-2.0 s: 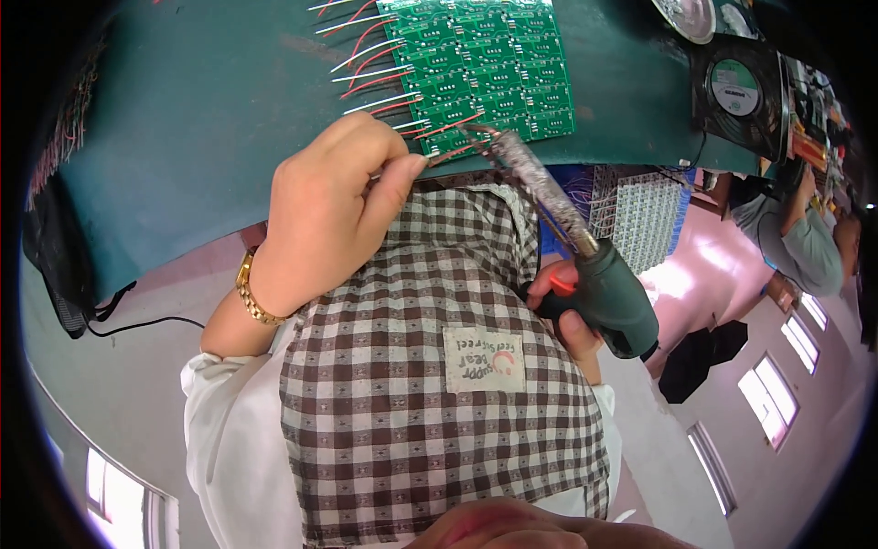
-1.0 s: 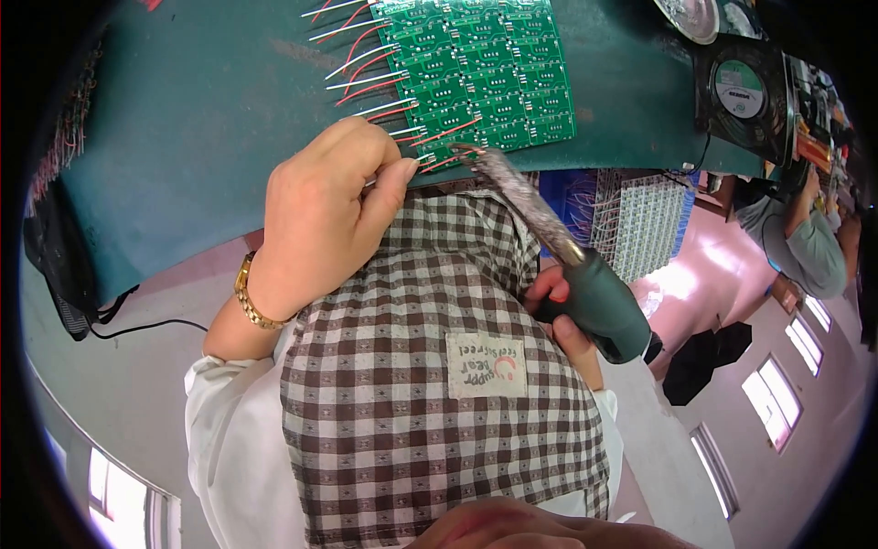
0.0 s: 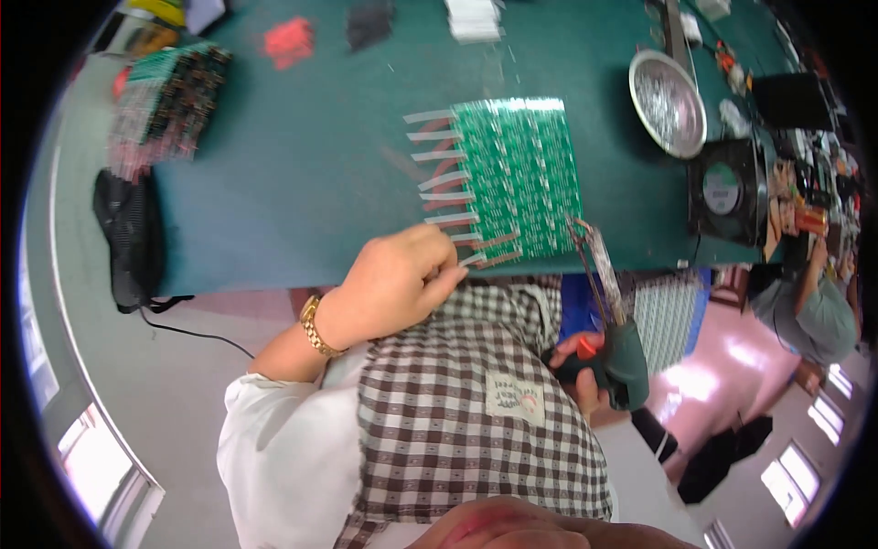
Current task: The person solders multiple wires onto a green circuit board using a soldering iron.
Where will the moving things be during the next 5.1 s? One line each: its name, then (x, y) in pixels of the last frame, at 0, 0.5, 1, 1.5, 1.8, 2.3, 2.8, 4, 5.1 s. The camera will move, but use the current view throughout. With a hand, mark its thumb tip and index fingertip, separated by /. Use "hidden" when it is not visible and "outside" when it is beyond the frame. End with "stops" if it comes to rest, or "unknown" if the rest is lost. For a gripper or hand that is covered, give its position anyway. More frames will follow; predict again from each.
dark green soldering gun: (619, 329) (602, 287) (753, 269) (739, 254) (696, 226) (626, 233) (573, 239) (573, 252) (580, 247)
left hand: (449, 264)/(434, 259) (355, 49)/(347, 37) (353, 39)/(349, 34) (344, 26)/(341, 23) (344, 33)/(334, 34) (379, 38)/(357, 43) (412, 95)/(402, 96) (451, 136)/(438, 133) (454, 133)/(438, 131)
right hand: (585, 376)/(587, 337) (574, 340)/(579, 300) (706, 309)/(715, 266) (690, 279)/(704, 257) (659, 266)/(664, 239) (600, 292)/(599, 252) (542, 299)/(546, 272) (541, 309)/(542, 285) (539, 310)/(547, 272)

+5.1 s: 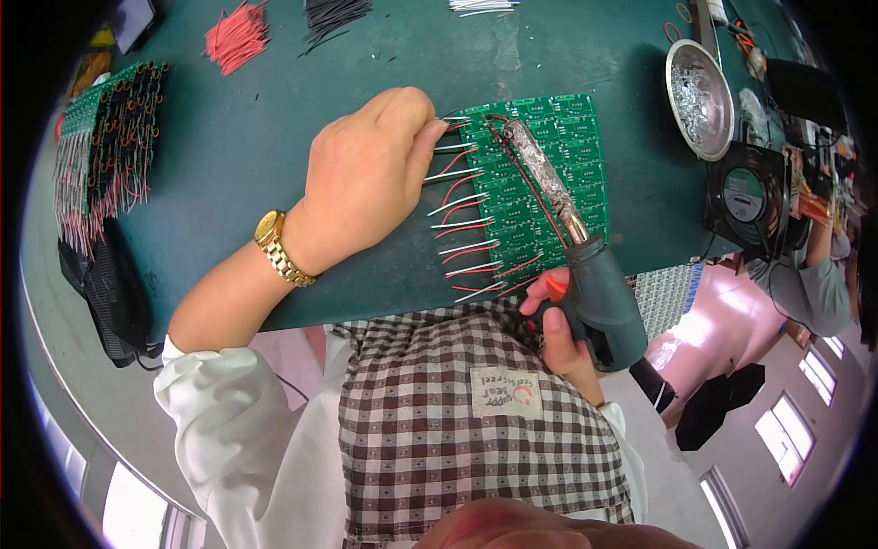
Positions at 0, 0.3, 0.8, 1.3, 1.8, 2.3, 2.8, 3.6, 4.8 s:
dark green soldering gun: (583, 248) (592, 254) (594, 250) (581, 260) (566, 257) (575, 262) (589, 272) (590, 260) (570, 270)
short black wire: (454, 129) (454, 127) (423, 114) stops
left hand: (438, 129)/(419, 130) (433, 123)/(418, 124) (418, 115)/(399, 112) (442, 137)/(425, 132) (447, 142)/(427, 137) (448, 142)/(429, 134) (451, 142)/(435, 128) (449, 130)/(430, 124) (449, 160)/(434, 158)
right hand: (539, 314)/(548, 275) (542, 313)/(548, 273) (543, 307)/(553, 267) (540, 323)/(545, 282) (534, 324)/(542, 282) (527, 324)/(535, 285) (543, 326)/(550, 283) (545, 319)/(555, 274) (532, 326)/(534, 297)

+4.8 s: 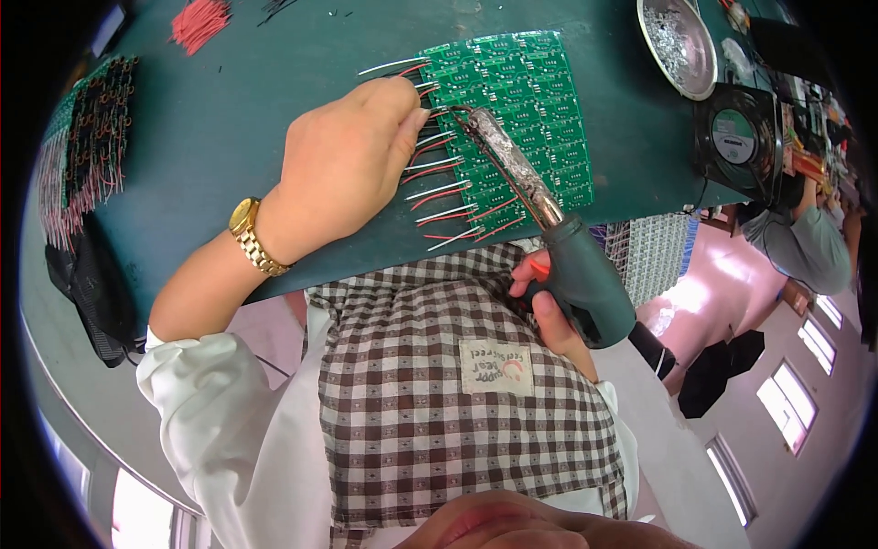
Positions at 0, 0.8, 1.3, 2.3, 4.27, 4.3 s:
dark green soldering gun: (561, 231) (556, 234) (582, 240) (587, 234) (557, 248) (556, 247)
left hand: (419, 119)/(403, 119) (419, 122)/(403, 119) (419, 122)/(403, 117) (421, 120)/(402, 117) (424, 137)/(410, 134) (424, 137)/(410, 134)
right hand: (526, 293)/(526, 262) (524, 295)/(521, 274) (539, 300)/(538, 261) (546, 300)/(547, 253) (526, 309)/(528, 272) (527, 308)/(529, 271)

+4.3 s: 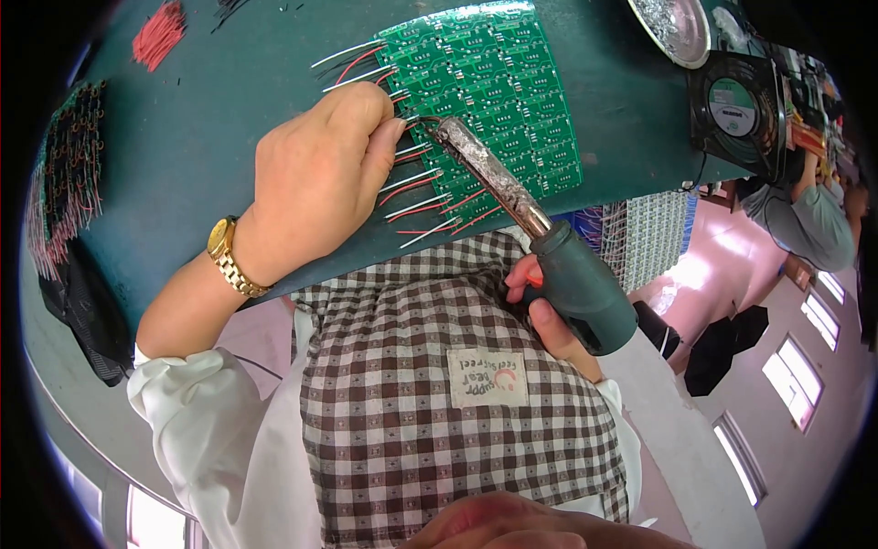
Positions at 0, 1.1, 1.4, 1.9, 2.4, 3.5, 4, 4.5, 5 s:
dark green soldering gun: (550, 237) (591, 230) (597, 244) (568, 252) (559, 249) (586, 249) (591, 245) (566, 242) (549, 239)
short black wire: (413, 124) (413, 121) (414, 132) (416, 149) (414, 147) (416, 140) (401, 122) hidden hidden
left hand: (394, 129)/(377, 127) (392, 122)/(376, 119) (377, 122)/(361, 120) (392, 157)/(376, 155) (393, 155)/(378, 151) (395, 147)/(379, 146) (368, 152)/(348, 146) (389, 196)/(381, 186) (385, 197)/(381, 189)
right hand: (521, 305)/(521, 265) (542, 292)/(545, 247) (550, 303)/(551, 256) (540, 314)/(537, 276) (533, 314)/(534, 272) (550, 316)/(549, 261) (556, 308)/(548, 261) (531, 306)/(532, 261) (521, 305)/(520, 263)

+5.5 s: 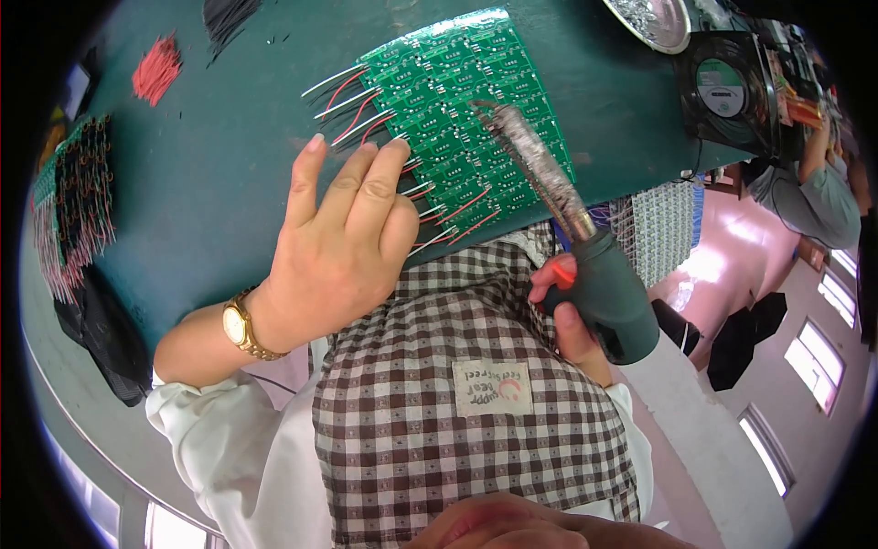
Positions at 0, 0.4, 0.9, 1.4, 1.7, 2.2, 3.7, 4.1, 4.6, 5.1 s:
dark green soldering gun: (591, 243) (777, 264) (709, 224) (574, 259) (568, 260) (557, 260) (583, 254) (578, 283) (571, 281) (568, 286)
short black wire: hidden hidden hidden (420, 173) (422, 170) (417, 170) (391, 165) stops
left hand: (386, 220)/(383, 212) (381, 200)/(374, 192) (393, 171)/(391, 166) (404, 175)/(393, 173) (409, 178)/(394, 179) (405, 177)/(390, 176) (360, 178)/(348, 179) (412, 210)/(402, 210) (408, 211)/(394, 212) unknown
right hand: (553, 306)/(552, 260) (704, 259)/(718, 213) (625, 240)/(647, 199) (537, 312)/(535, 291) (536, 315)/(532, 299) (533, 315)/(530, 299) (549, 316)/(545, 278) (555, 341)/(551, 312) (551, 341)/(549, 309) (550, 342)/(544, 315)

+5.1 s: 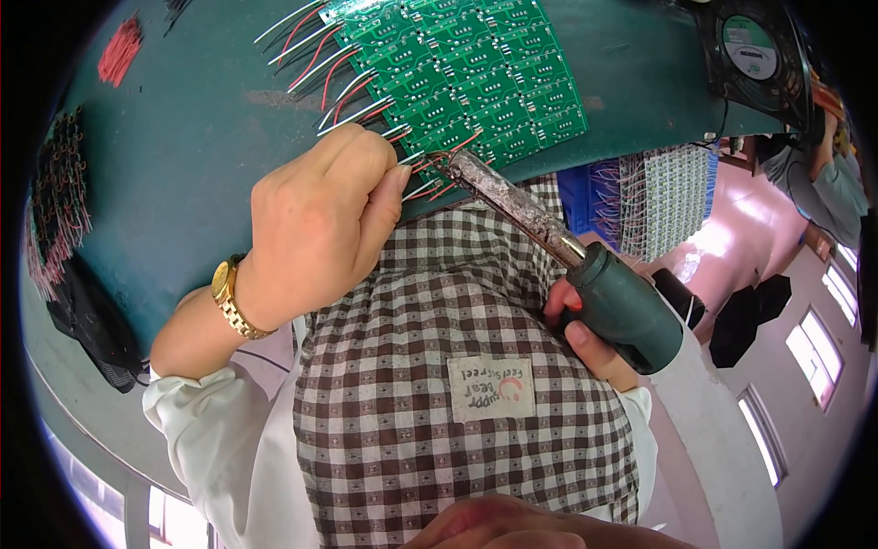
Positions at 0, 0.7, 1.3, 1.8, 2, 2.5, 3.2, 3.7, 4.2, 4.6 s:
dark green soldering gun: (584, 264) (612, 264) (613, 251) (603, 252) (607, 252) (589, 264) (579, 261) (602, 264) (607, 270) (612, 265)
short black wire: (419, 163) (417, 162) (414, 162) (407, 160) (376, 149) hidden hidden hidden hidden hidden
right hand: (562, 326)/(556, 295) (570, 325)/(568, 290) (574, 327)/(577, 260) (568, 322)/(558, 282) (571, 321)/(561, 280) (560, 324)/(557, 289) (558, 323)/(552, 294) (564, 331)/(556, 296) (569, 334)/(571, 276) (575, 330)/(573, 272)

